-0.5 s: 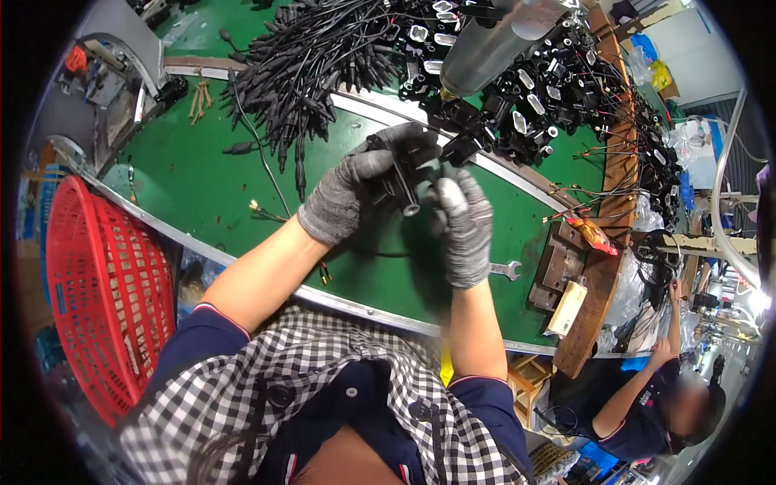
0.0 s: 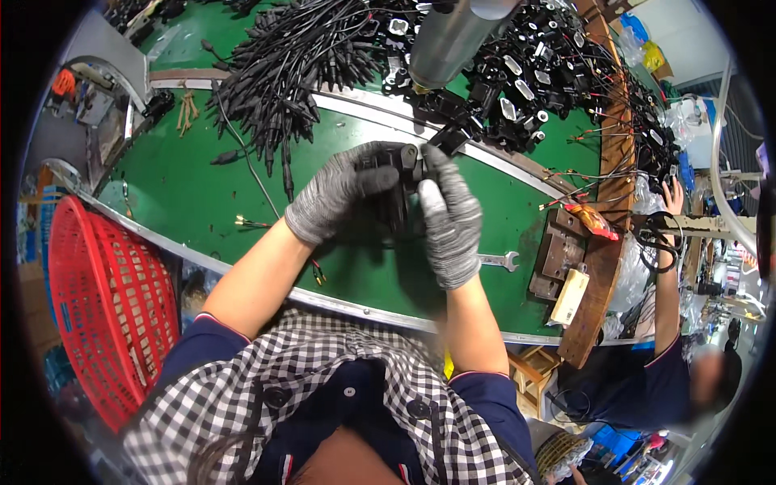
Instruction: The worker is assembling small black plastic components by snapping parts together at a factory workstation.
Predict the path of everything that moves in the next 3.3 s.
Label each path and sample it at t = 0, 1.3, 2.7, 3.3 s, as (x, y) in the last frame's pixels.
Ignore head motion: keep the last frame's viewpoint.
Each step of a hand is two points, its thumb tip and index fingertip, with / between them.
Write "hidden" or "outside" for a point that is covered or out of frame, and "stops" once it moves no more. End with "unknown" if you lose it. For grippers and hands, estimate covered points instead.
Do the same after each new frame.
black plastic component with attached cable: (398, 184) (376, 180) (379, 200) (395, 189)
left hand: (394, 176)/(409, 151) (389, 176)/(390, 159) (386, 166)/(394, 172) (391, 170)/(392, 143)
right hand: (430, 178)/(431, 152) (402, 192)/(409, 184) (400, 190)/(389, 209) (400, 193)/(415, 196)

